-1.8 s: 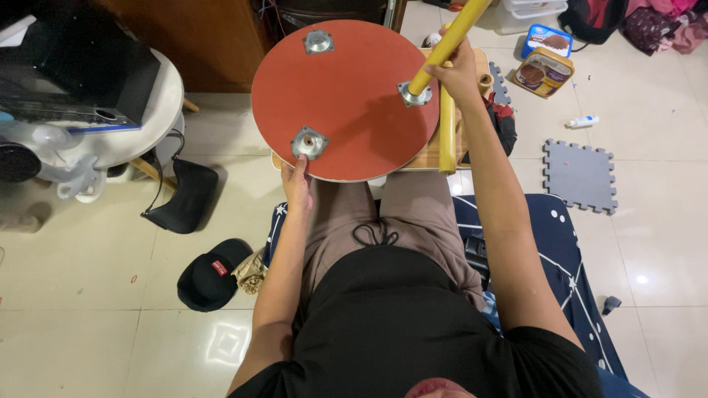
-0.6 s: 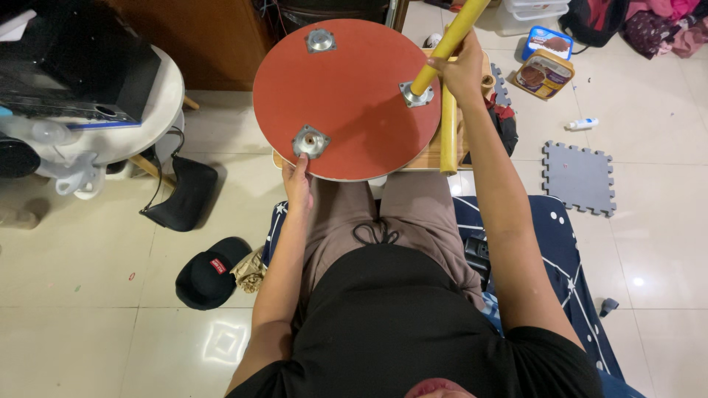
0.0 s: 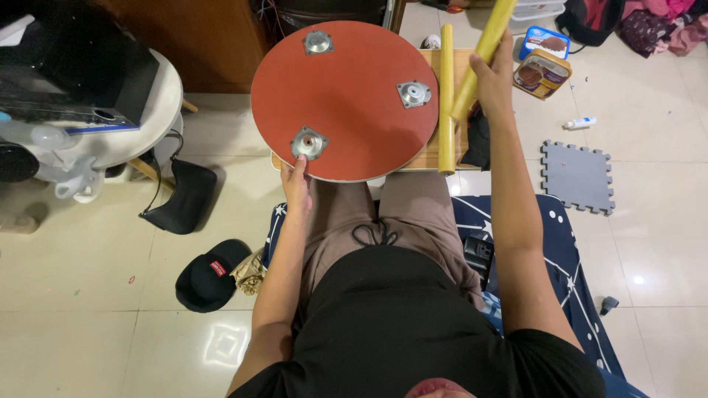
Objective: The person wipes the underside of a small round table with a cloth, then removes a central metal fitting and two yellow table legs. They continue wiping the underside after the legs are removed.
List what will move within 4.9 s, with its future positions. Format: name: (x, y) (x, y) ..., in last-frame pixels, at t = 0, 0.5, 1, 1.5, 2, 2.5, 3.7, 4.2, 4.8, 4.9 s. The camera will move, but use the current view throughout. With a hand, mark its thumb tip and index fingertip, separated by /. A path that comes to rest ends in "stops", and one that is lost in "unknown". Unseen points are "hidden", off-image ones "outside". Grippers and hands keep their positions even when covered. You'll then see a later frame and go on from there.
yellow table leg: (485, 53) (464, 92) (463, 101) stops
black, red and green cloth: (479, 138) (479, 138) (479, 138) (502, 126) (493, 121) (529, 108) (370, 72) (331, 87) (303, 90) (317, 84)
right hand: (472, 60)/(500, 24) (460, 130)/(475, 100) (456, 132)/(470, 109) (463, 130)/(473, 115) (479, 140)/(505, 118) (508, 126)/(540, 106) (354, 91)/(353, 69) (318, 112)/(311, 91) (293, 116)/(282, 96) (304, 106)/(296, 85)

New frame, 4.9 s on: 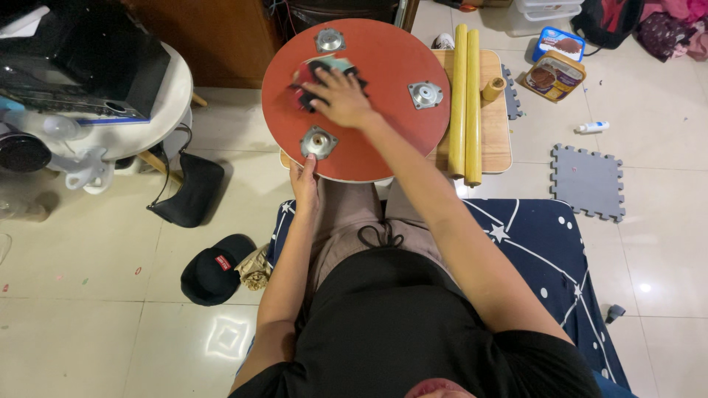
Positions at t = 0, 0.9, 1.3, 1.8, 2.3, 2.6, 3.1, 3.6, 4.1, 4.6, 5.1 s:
black, red and green cloth: (329, 84) (392, 62) (324, 92) (334, 87) (371, 88) (364, 115) (377, 120) (387, 101) (323, 100) (311, 86) (386, 57)
right hand: (313, 105)/(306, 85) (376, 77)/(374, 55) (312, 119)/(300, 97) (324, 113)/(314, 92) (356, 112)/(349, 89) (352, 142)/(342, 118) (365, 145)/(355, 120) (372, 124)/(367, 100) (311, 126)/(300, 107) (299, 110)/(288, 90) (370, 77)/(367, 56)

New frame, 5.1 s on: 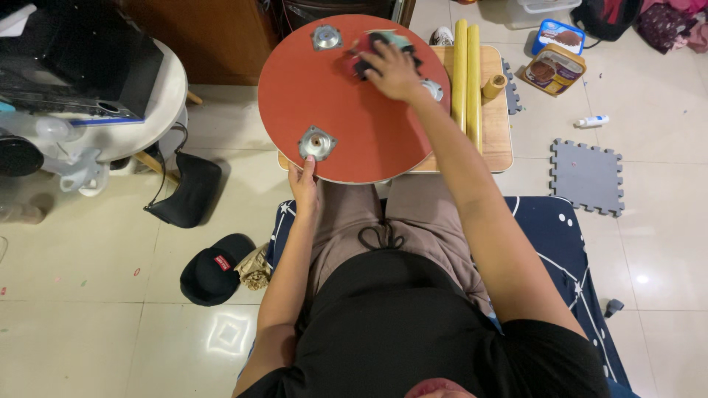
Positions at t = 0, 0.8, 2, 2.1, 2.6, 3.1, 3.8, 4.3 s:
black, red and green cloth: (383, 54) (351, 63) (399, 51) (406, 50) (393, 46) (297, 87) (325, 80) (398, 49)
right hand: (367, 75)/(363, 54) (333, 86)/(329, 61) (386, 69)/(379, 49) (394, 67)/(387, 48) (391, 71)/(373, 49) (303, 112)/(280, 101) (331, 103)/(312, 95) (397, 70)/(381, 57)

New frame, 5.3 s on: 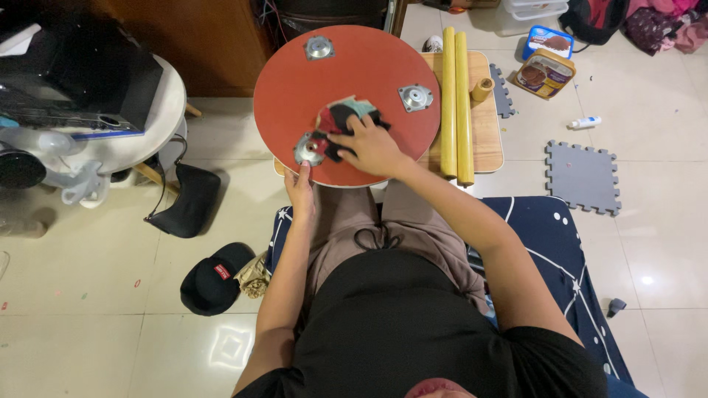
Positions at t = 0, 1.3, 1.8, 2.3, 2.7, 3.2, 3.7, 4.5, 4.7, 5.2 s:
black, red and green cloth: (348, 125) (357, 77) (288, 95) (307, 63) (376, 45) (373, 53) (297, 99) (345, 76) (378, 63) (372, 72)
right hand: (341, 155)/(330, 138) (345, 100)/(339, 84) (299, 119)/(281, 108) (313, 91)/(296, 76) (372, 68)/(362, 50) (370, 77)/(360, 61) (290, 130)/(280, 115) (333, 98)/(329, 84) (365, 82)/(363, 68) (356, 93)/(354, 78)

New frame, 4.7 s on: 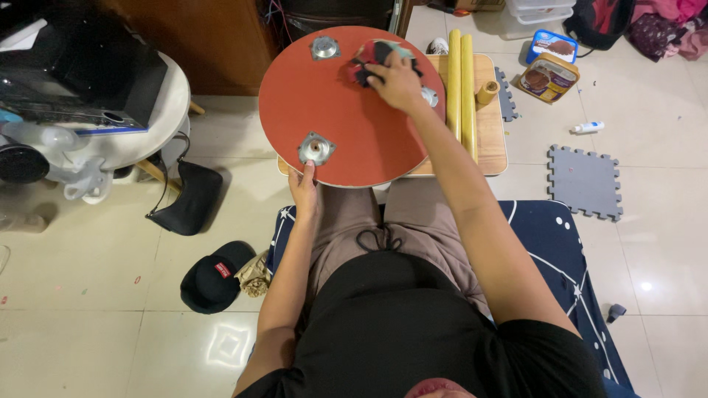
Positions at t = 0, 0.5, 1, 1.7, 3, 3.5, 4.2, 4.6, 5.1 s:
black, red and green cloth: (384, 63) (378, 72) (340, 115) (392, 97) (392, 107) (361, 129) (377, 70) (398, 53) (350, 66)
right hand: (370, 82)/(369, 69) (361, 93)/(359, 78) (326, 143)/(321, 123) (373, 118)/(372, 99) (373, 129)/(375, 107) (344, 160)/(344, 136) (370, 91)/(377, 73) (397, 69)/(397, 59) (355, 92)/(346, 74)

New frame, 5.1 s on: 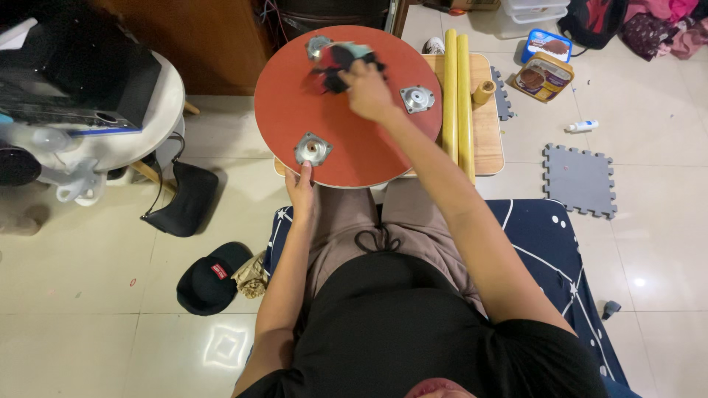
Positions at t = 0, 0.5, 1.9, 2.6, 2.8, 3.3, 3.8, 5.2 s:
black, red and green cloth: (346, 65) (277, 100) (340, 53) (270, 95) (298, 69) (379, 42) (389, 44) (398, 41)
right hand: (351, 91)/(342, 74) (298, 129)/(273, 123) (330, 93)/(328, 70) (282, 132)/(268, 119) (298, 110)/(287, 92) (367, 76)/(364, 56) (367, 80)/(372, 56) (384, 72)/(382, 57)

